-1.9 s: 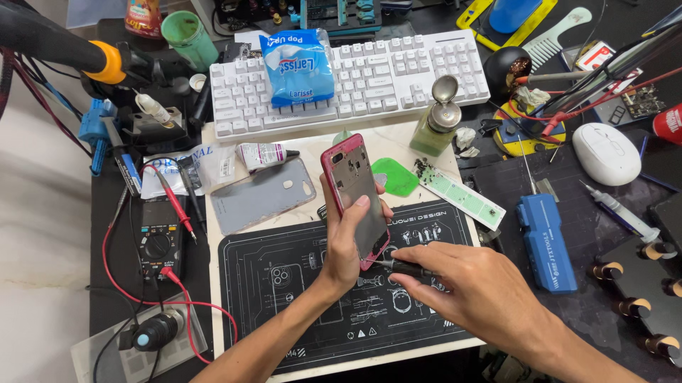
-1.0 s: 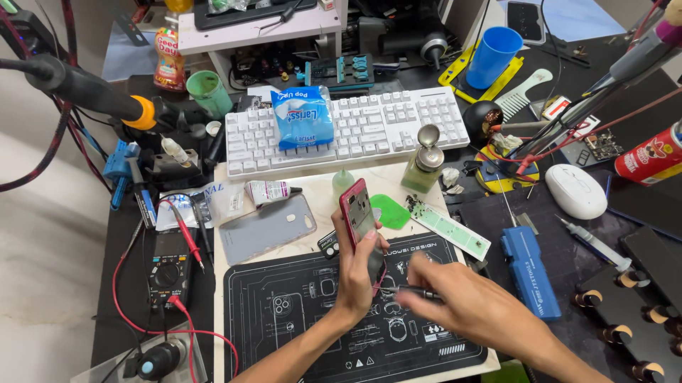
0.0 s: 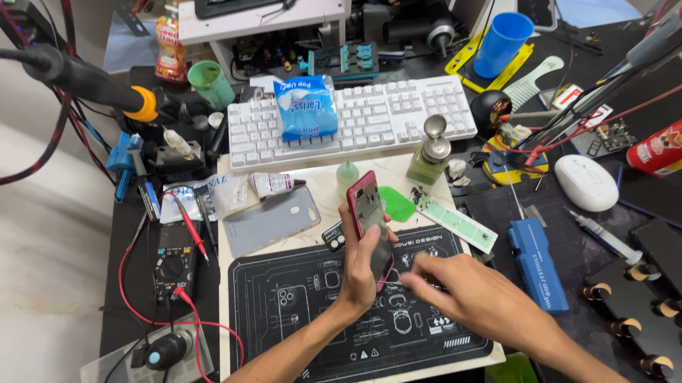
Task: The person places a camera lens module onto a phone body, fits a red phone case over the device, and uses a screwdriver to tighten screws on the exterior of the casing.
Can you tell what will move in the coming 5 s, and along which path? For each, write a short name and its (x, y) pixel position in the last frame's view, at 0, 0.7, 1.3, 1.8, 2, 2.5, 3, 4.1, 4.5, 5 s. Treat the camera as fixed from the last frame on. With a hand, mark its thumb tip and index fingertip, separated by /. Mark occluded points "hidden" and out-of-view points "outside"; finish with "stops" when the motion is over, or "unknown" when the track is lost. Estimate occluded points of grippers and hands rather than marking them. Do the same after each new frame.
red smartphone: (371, 229) (375, 232) (407, 253) (409, 255) (409, 257) (410, 261) (410, 262) (409, 260) stops
black precision screwdriver: (428, 279) (459, 250) (484, 226) (482, 224) (476, 224) (459, 222) (458, 225) (453, 224) (458, 229) (467, 230)
left hand: (374, 229)/(369, 198) (367, 219)/(386, 205) (410, 255)/(424, 222) (412, 258)/(423, 226) (413, 259)/(423, 224) (420, 270)/(418, 217) (419, 269)/(421, 218) (416, 266)/(416, 213) (416, 263)/(410, 211) (415, 263)/(415, 214)
right hand: (403, 291)/(414, 274) (453, 230)/(456, 219) (473, 218)/(468, 197) (457, 235)/(464, 204) (449, 234)/(455, 204) (458, 214)/(466, 223) (457, 226)/(471, 226) (453, 225)/(460, 213) (452, 223)/(460, 218) (449, 240)/(467, 211)

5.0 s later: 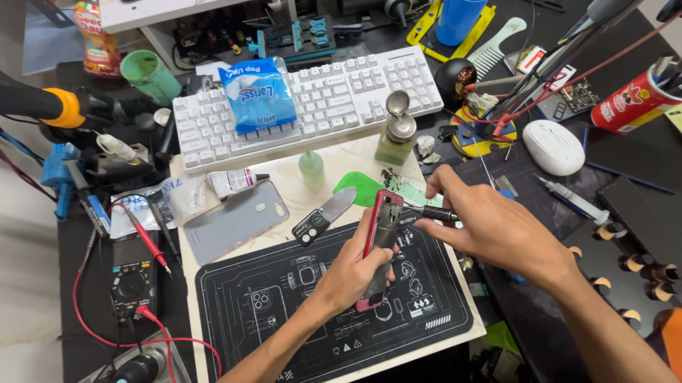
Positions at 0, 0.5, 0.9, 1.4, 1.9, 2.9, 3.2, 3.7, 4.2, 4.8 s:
black precision screwdriver: (437, 214) (458, 205) (451, 206) (451, 196) (475, 223) (462, 211) (442, 228) (432, 221) (437, 224) (440, 226)
left hand: (387, 253)/(385, 201) (380, 247)/(377, 199) (377, 245)/(387, 211) (378, 249)/(396, 220) (374, 250)/(399, 225) (380, 256)/(386, 205) (386, 263)/(382, 191) (392, 266)/(385, 193) (393, 268)/(390, 195) (393, 267)/(394, 197)
right hand: (419, 226)/(435, 194) (435, 211)/(437, 191) (437, 203)/(441, 198) (454, 210)/(435, 177) (461, 228)/(435, 202) (447, 226)/(450, 192) (416, 241)/(427, 212) (430, 207)/(436, 219) (425, 233)/(442, 203) (428, 230)/(444, 207)

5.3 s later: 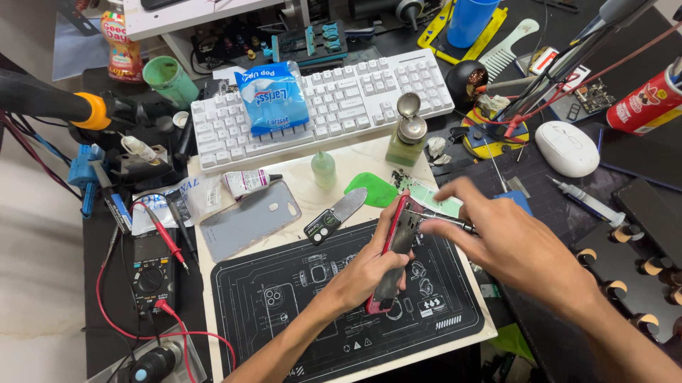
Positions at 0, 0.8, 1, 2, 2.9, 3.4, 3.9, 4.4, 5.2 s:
black precision screwdriver: (448, 221) (457, 207) (441, 218) (443, 218) (441, 218) (460, 222) hidden hidden hidden
left hand: (403, 258)/(402, 195) (392, 252)/(392, 192) (391, 253)/(390, 192) (396, 256)/(392, 193) (405, 269)/(406, 194) (401, 265)/(401, 194) (390, 253)/(387, 189) stops
right hand: (428, 223)/(446, 205) (434, 214)/(443, 191) (423, 234)/(424, 200) (423, 233)/(418, 200) (445, 224)/(452, 212) (435, 232)/(449, 208) (451, 201)/(455, 196) (462, 206)/(443, 188) (472, 221)/(438, 184)

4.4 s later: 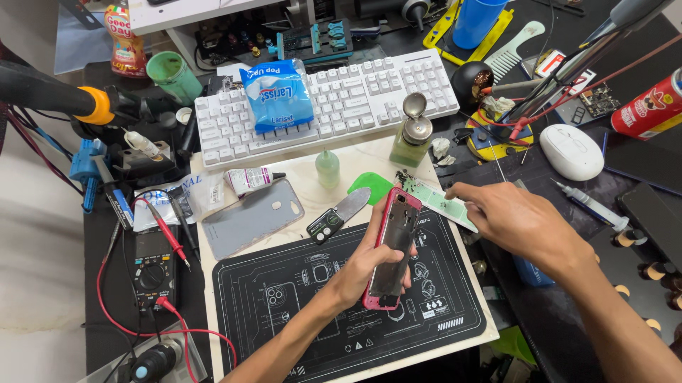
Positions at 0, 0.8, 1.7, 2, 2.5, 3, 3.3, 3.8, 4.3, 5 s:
black precision screwdriver: hidden hidden (444, 227) (446, 228) (457, 240) (456, 241) (459, 245) (442, 236) (452, 238) (476, 197)
left hand: (396, 257)/(392, 191) (396, 258)/(393, 191) (401, 256)/(397, 192) (401, 259)/(395, 193) (406, 267)/(403, 192) (407, 268)/(407, 195) (407, 268)/(406, 196) (408, 268)/(408, 195) (403, 261)/(401, 193) (395, 251)/(396, 188)
right hand: (468, 210)/(448, 191) (478, 225)/(444, 187) (422, 243)/(425, 212) (422, 241)/(424, 213) (432, 249)/(451, 217) (432, 243)/(445, 215) (429, 252)/(448, 213) (435, 240)/(445, 227) (430, 252)/(440, 225) (461, 199)/(458, 192)

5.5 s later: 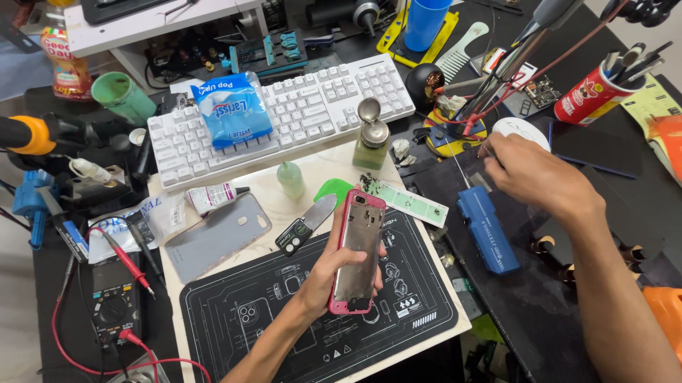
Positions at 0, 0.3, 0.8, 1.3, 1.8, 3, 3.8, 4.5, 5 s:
red smartphone: (357, 252) (357, 250) (356, 252) (355, 253) (355, 252) (344, 221) (329, 233) (330, 234) (334, 236)
black precision screwdriver: (489, 150) (506, 196) stops
left hand: (361, 255)/(354, 189) (360, 256)/(351, 189) (361, 257)/(353, 192) (359, 258)/(351, 194) (363, 263)/(351, 190) (347, 232)/(291, 174) (344, 230)/(293, 178) (351, 232)/(292, 179) (356, 233)/(315, 191)
right hand: (482, 159)/(486, 149) (481, 169)/(487, 156) (435, 222)/(407, 191) (431, 221)/(402, 193) (419, 206)/(410, 195) (359, 259)/(370, 236) (365, 276)/(347, 232) (365, 273)/(348, 234) (366, 259)/(356, 238)

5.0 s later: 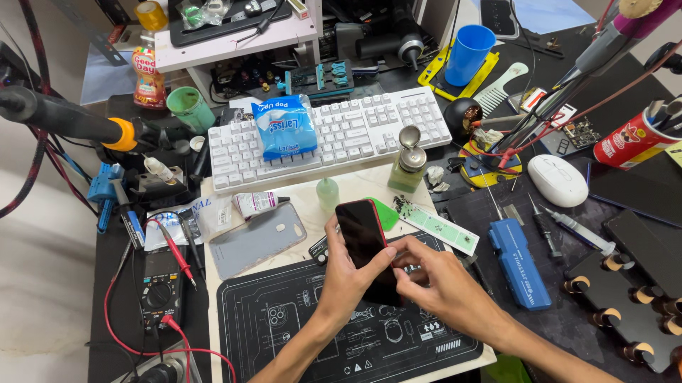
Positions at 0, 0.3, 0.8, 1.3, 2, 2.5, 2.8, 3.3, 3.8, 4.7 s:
red smartphone: (369, 250) (371, 255) (379, 265) (383, 262) (403, 263) (402, 264) (399, 259) (395, 267) (393, 270) (394, 279)
left hand: (390, 249)/(353, 207) (388, 247)/(361, 205) (394, 251)/(374, 210) (411, 270)/(371, 209) (409, 293)/(396, 214) (413, 288)/(393, 214) (407, 284)/(400, 213) (402, 293)/(398, 217) (398, 293)/(408, 226) (409, 292)/(457, 294)
right hand: (398, 276)/(389, 255) (395, 274)/(394, 266) (399, 254)/(401, 257) (409, 243)/(398, 220) (438, 258)/(418, 244) (445, 271)/(416, 249) (443, 271)/(415, 241) (437, 265)/(412, 235) (444, 261)/(421, 246) (429, 297)/(420, 275)

